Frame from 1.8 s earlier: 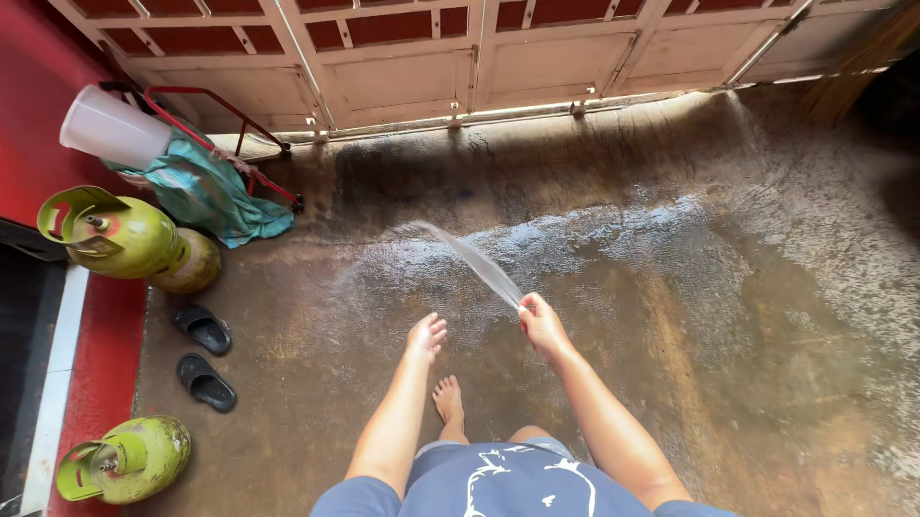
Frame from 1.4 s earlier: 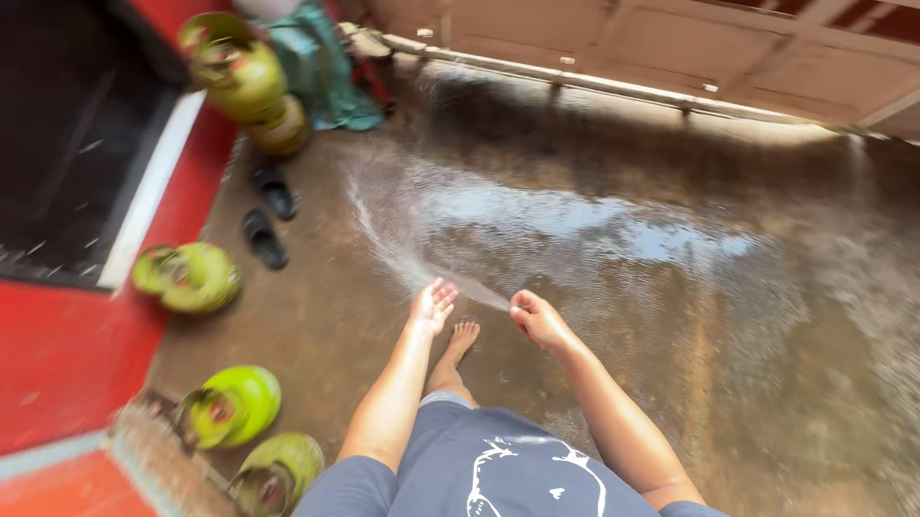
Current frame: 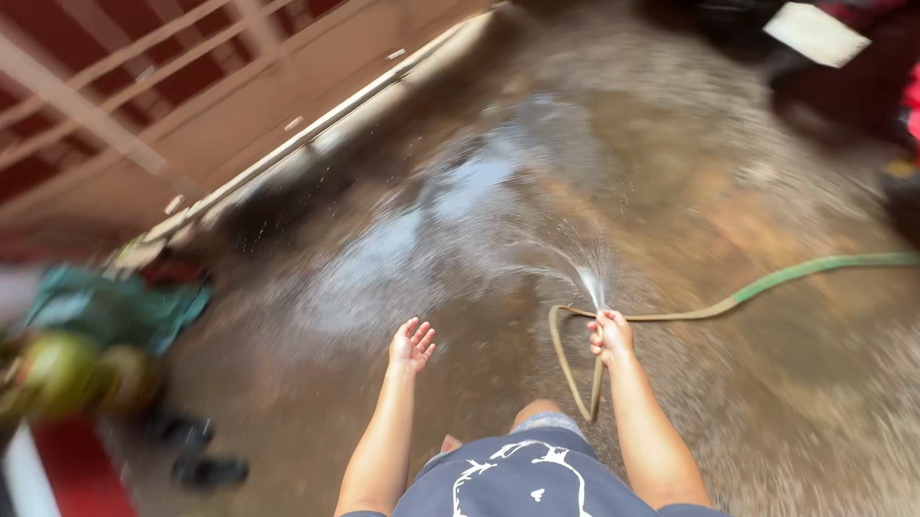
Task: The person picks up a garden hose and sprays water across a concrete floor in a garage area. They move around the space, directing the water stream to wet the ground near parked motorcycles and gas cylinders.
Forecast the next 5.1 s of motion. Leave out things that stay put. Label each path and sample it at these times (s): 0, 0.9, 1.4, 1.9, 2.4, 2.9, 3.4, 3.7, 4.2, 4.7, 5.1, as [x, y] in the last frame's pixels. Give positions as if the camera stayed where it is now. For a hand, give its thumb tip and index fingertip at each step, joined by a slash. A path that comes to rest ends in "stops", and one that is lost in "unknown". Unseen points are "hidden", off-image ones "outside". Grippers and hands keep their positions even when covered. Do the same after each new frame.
green and beige garden hose: [632, 317] [695, 326] [789, 304] [821, 308] [872, 340] outside outside outside outside outside outside
left hand: [411, 314]/[420, 312] [722, 352]/[725, 359] [769, 306]/[770, 315] [795, 305]/[800, 309] outside outside outside outside outside outside outside
right hand: [598, 308]/[600, 308] outside [874, 505]/[867, 504] [903, 474]/[910, 477] outside outside outside outside outside outside outside

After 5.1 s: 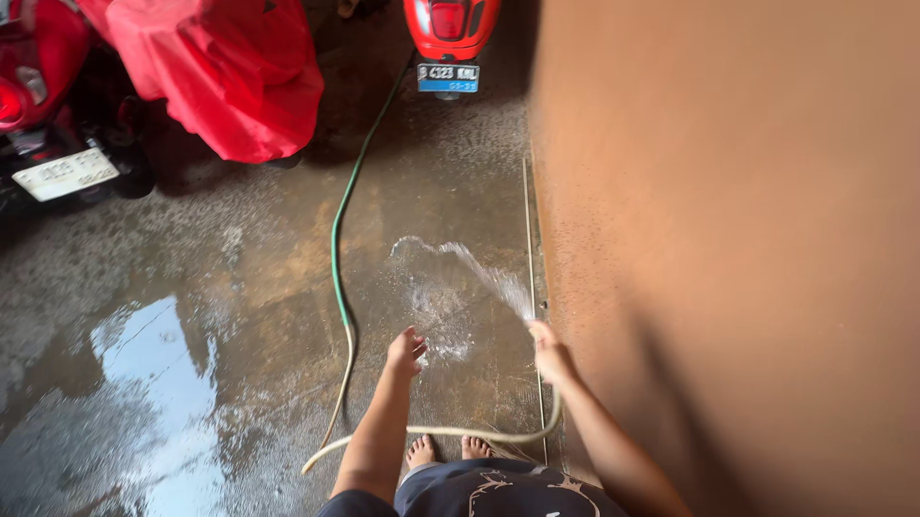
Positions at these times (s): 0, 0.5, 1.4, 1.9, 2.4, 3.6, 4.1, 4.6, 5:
green and beige garden hose: [349, 366] [348, 349] [352, 362] [353, 364] [349, 361] [293, 356] [297, 323] [290, 282] [289, 274]
left hand: [413, 325]/[417, 323] [339, 357]/[349, 357] [390, 338]/[395, 341] [401, 336]/[406, 339] [367, 354]/[374, 357] [195, 385]/[209, 381] [182, 386]/[194, 383] [190, 335]/[203, 330] [188, 366]/[199, 360]
right hand: [539, 339]/[530, 325] [592, 328]/[586, 318] [627, 393]/[621, 383] [622, 361]/[617, 351] [572, 335]/[564, 329] [357, 278]/[350, 271] [322, 232]/[314, 225] [294, 200]/[282, 198] [272, 208]/[259, 208]

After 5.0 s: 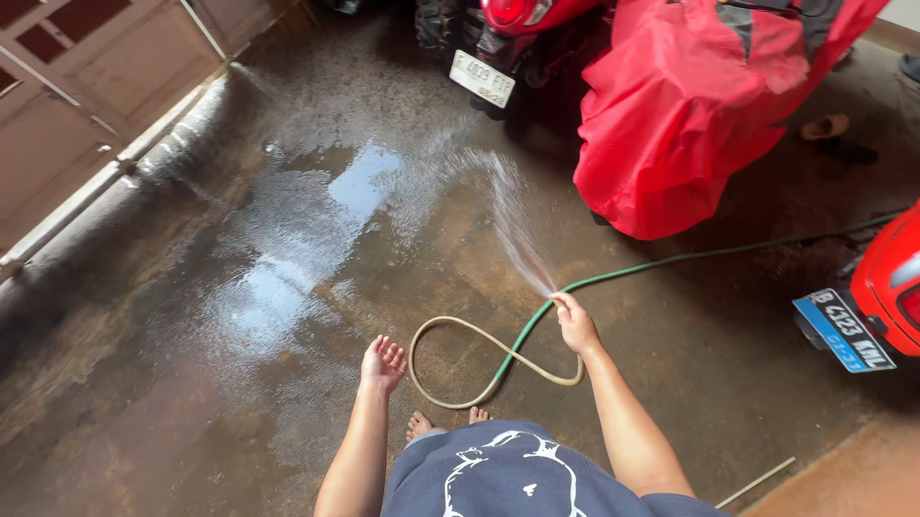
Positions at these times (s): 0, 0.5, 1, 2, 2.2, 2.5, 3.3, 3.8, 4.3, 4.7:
green and beige garden hose: [505, 365] [494, 349] [473, 314] [414, 272] [416, 268] [404, 248] [377, 166] [380, 165] [360, 152] [347, 141]
left hand: [380, 331]/[389, 332] [352, 335]/[361, 336] [297, 279]/[308, 281] [274, 285]/[283, 289] [277, 269]/[286, 273] [303, 226]/[311, 229] [299, 203]/[305, 207] [293, 190]/[302, 195] [256, 168]/[268, 173] [240, 148]/[251, 153]
right hand: [559, 307]/[551, 294] [527, 282]/[520, 269] [470, 245]/[466, 233] [414, 230]/[406, 222] [417, 215]/[407, 206] [397, 207]/[391, 196] [447, 139]/[444, 134] [460, 125]/[456, 119] [406, 103]/[404, 99] [368, 95]/[367, 92]

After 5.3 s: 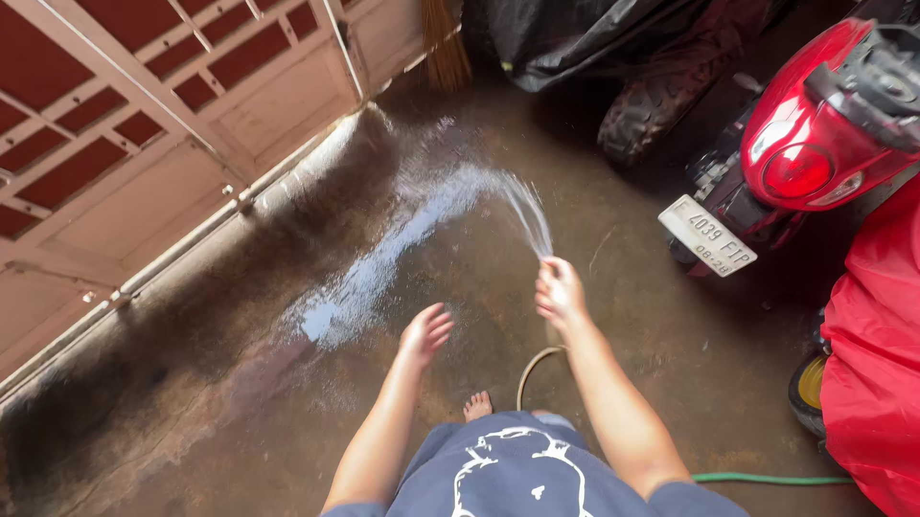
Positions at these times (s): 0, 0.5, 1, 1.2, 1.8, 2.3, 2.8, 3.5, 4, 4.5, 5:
green and beige garden hose: [540, 355] [527, 388] [506, 371] [503, 353] [535, 332] [526, 336] [521, 369] [505, 410] [488, 410] [486, 424] [478, 438]
left hand: [432, 305]/[442, 302] [515, 316]/[518, 335] [454, 293]/[465, 305] [461, 288]/[478, 294] [355, 289]/[371, 300] [353, 411]/[362, 406] outside [345, 508]/[355, 499] [306, 516]/[317, 507] outside outside
right hand: [546, 270]/[544, 262] [503, 199]/[497, 214] [449, 249]/[447, 244] [452, 268]/[450, 253] [458, 352]/[440, 341] [542, 293]/[533, 280] [536, 320]/[525, 310] [478, 357]/[465, 348] [492, 335]/[485, 324] [476, 352]/[469, 343] [429, 390]/[419, 382]

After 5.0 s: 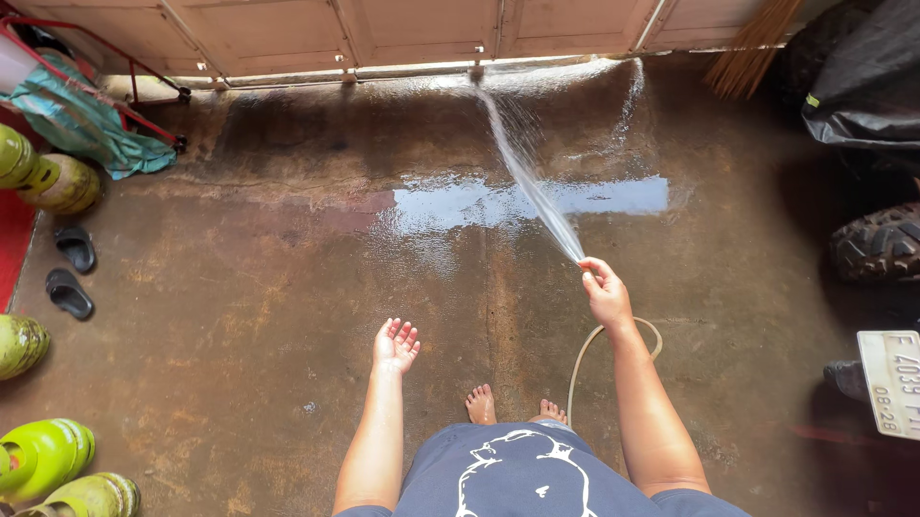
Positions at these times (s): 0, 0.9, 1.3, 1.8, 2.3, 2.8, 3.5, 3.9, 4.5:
green and beige garden hose: [591, 337] [604, 336] [611, 334] [615, 324] [615, 312] [616, 308] [611, 310] [606, 310] [583, 299]
left hand: [390, 317]/[399, 318] [421, 300]/[429, 303] [438, 295]/[446, 298] [431, 260]/[442, 264] [395, 287]/[402, 290] [371, 343]/[381, 340] [364, 351]/[374, 348] [366, 351]/[376, 348] [406, 202]/[417, 207]
right hand: [584, 274]/[579, 263] [660, 299]/[659, 289] [687, 317]/[688, 306] [513, 329]/[506, 314] [517, 273]/[512, 258] [527, 243]/[522, 234] [512, 240]/[506, 229] [500, 246]/[494, 235] [496, 246]/[480, 237]

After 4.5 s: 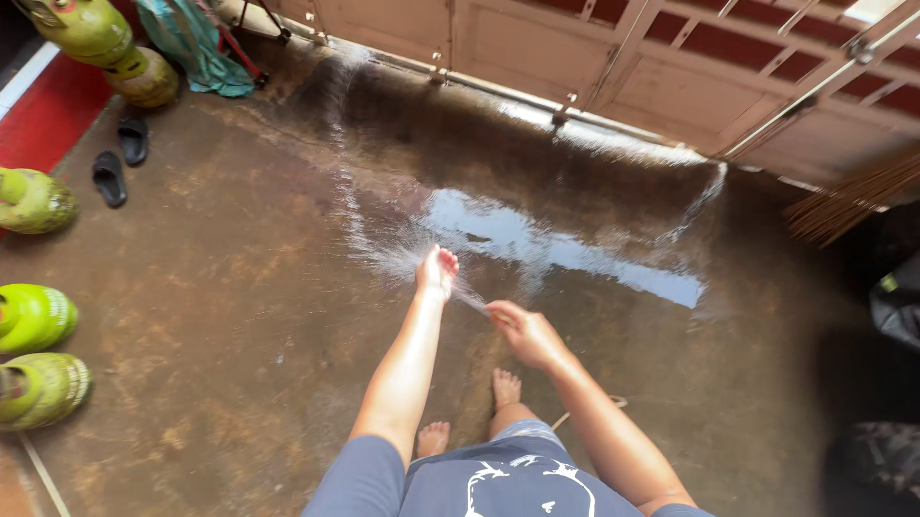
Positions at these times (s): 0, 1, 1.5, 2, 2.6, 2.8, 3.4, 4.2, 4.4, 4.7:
green and beige garden hose: [566, 416] [625, 375] [639, 353] [629, 339] [629, 337] [621, 361] [611, 370] [473, 200] [458, 199] [442, 193]
left hand: [434, 235]/[443, 245] [386, 316]/[394, 315] [407, 297]/[414, 297] [407, 304]/[415, 303] [410, 294]/[418, 294] [420, 244]/[427, 243] [427, 248]/[428, 250] [330, 250]/[341, 252] [322, 254]/[334, 255] [315, 259]/[325, 261]
right hand: [501, 324]/[490, 307] [584, 205]/[578, 198] [578, 200]/[571, 193] [566, 193]/[559, 187] [550, 205]/[542, 198] [515, 264]/[503, 250] [553, 233]/[549, 227] [473, 202]/[473, 199] [457, 200]/[457, 197] [441, 195]/[440, 191]

